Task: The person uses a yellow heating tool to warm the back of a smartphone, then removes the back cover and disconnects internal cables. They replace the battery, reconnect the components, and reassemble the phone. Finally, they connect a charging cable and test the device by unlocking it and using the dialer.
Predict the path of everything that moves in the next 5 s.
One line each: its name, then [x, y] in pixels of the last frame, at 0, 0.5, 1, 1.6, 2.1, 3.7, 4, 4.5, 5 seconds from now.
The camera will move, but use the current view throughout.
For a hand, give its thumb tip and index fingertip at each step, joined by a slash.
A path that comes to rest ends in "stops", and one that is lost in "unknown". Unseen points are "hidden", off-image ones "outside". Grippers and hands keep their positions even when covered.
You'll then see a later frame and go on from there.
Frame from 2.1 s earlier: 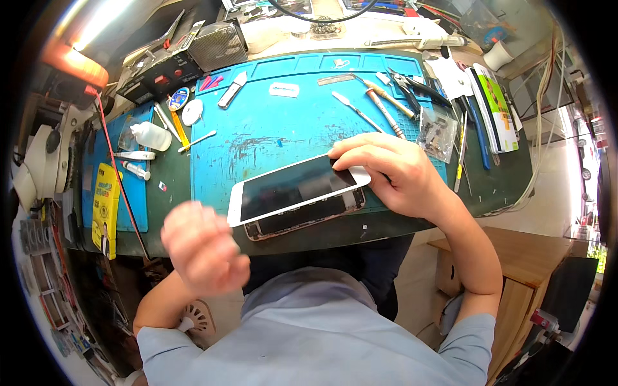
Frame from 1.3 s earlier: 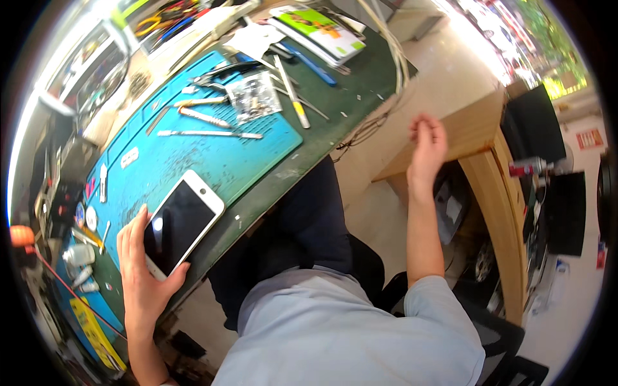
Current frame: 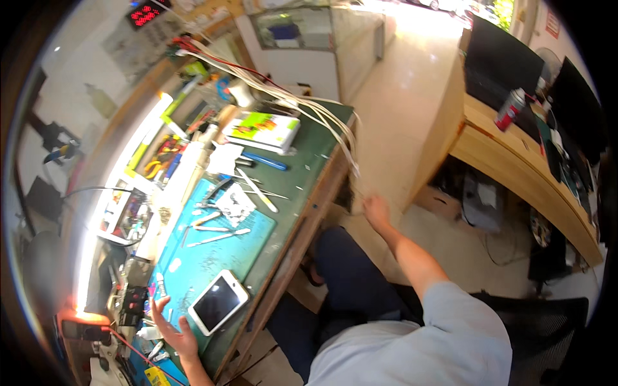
white multi-head charging cable: [355, 191] [395, 208] [364, 270] [338, 303] [314, 294] [311, 304] [260, 297] [253, 280] [256, 283]
left hand: [180, 318]/[149, 301] [233, 333]/[217, 323] [337, 321]/[348, 306] [310, 317]/[312, 311] [305, 321]/[310, 310] [237, 293]/[222, 279] [243, 308]/[224, 290] [198, 335]/[178, 326] [217, 335]/[181, 323]
right hand: [362, 202]/[367, 206] [396, 220]/[393, 237] [351, 250]/[363, 267] [156, 80]/[166, 43] [159, 56]/[159, 33] [246, 290]/[237, 278] [245, 294]/[243, 288] [250, 270]/[251, 266] [253, 275]/[254, 271]

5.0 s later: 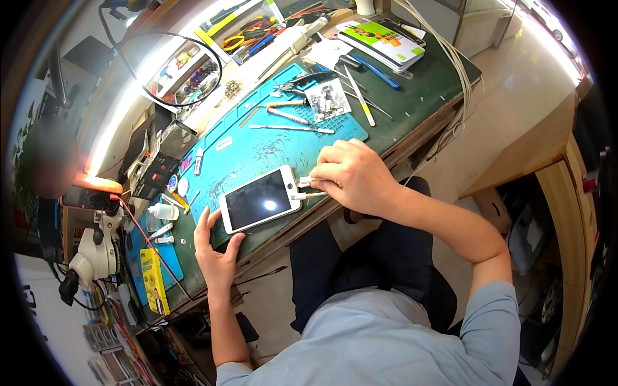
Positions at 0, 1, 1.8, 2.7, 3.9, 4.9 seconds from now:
white multi-head charging cable: [315, 194] [309, 186] [378, 196] stops
left hand: [240, 234]/[206, 208] [241, 221]/[205, 199] [150, 156]/[172, 148] [194, 194]/[197, 186] [204, 191]/[200, 179] [200, 192]/[196, 171]
right hand: [317, 184]/[320, 180] [308, 177]/[310, 170] [397, 236]/[392, 220] [412, 206]/[402, 197] stops

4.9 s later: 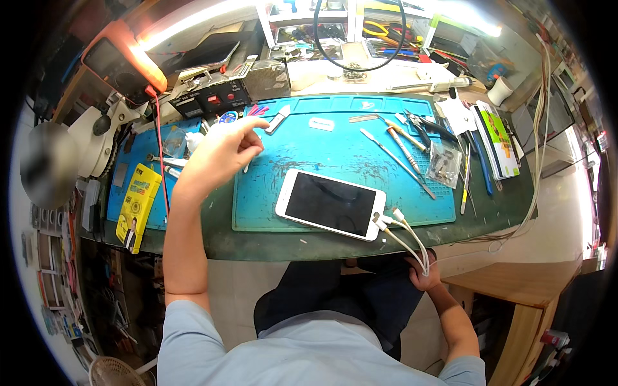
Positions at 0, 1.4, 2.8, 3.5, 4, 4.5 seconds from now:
left hand: [258, 151]/[267, 127] [192, 260]/[199, 243] [253, 145]/[270, 127] [288, 241]/[307, 159] [281, 223]/[310, 156] [285, 199]/[315, 159]
right hand: [411, 272]/[408, 258] [407, 269]/[405, 258] [427, 257]/[414, 264] [425, 267]/[404, 273] [410, 260]/[412, 253] [401, 206]/[390, 186]

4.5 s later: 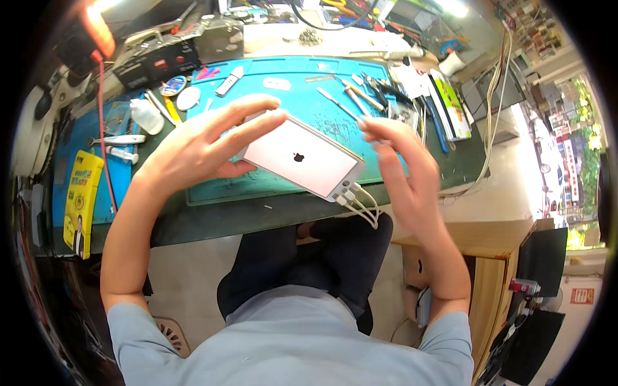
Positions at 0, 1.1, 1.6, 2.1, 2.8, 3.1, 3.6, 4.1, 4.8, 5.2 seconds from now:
white smartphone: [300, 157] [262, 74] [257, 89] [259, 95] [256, 91] stops
left hand: [243, 165]/[282, 114] [221, 78]/[282, 83] [210, 88]/[285, 99] [204, 90]/[284, 105] [207, 77]/[284, 97] [203, 80]/[283, 104] stops
right hand: [374, 159]/[359, 140] [299, 47]/[269, 48] [296, 60]/[266, 59] [306, 59]/[271, 65] [306, 58]/[270, 63] [306, 59]/[268, 65] [302, 61]/[267, 67] stops

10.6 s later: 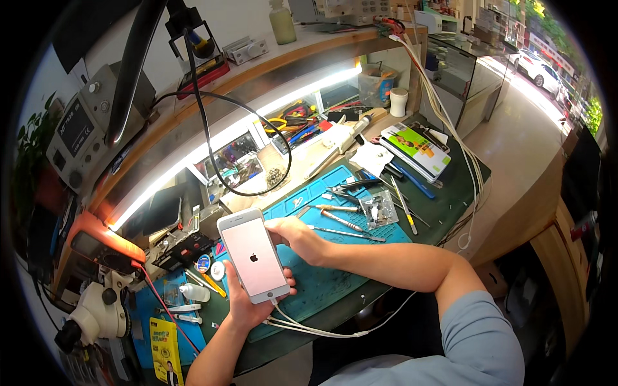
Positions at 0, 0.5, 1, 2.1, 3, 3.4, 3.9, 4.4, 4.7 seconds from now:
left hand: [219, 261]/[276, 256] [218, 261]/[276, 255] [219, 261]/[280, 254] [215, 262]/[268, 244] [216, 264]/[273, 249] [217, 262]/[267, 242] [225, 263]/[280, 248] [220, 261]/[268, 241] [220, 259]/[261, 239]
right hand: [266, 223]/[253, 238] [266, 221]/[253, 240] [271, 220]/[255, 240] [265, 272]/[244, 226] [260, 250]/[257, 229] [247, 258]/[263, 193] unknown

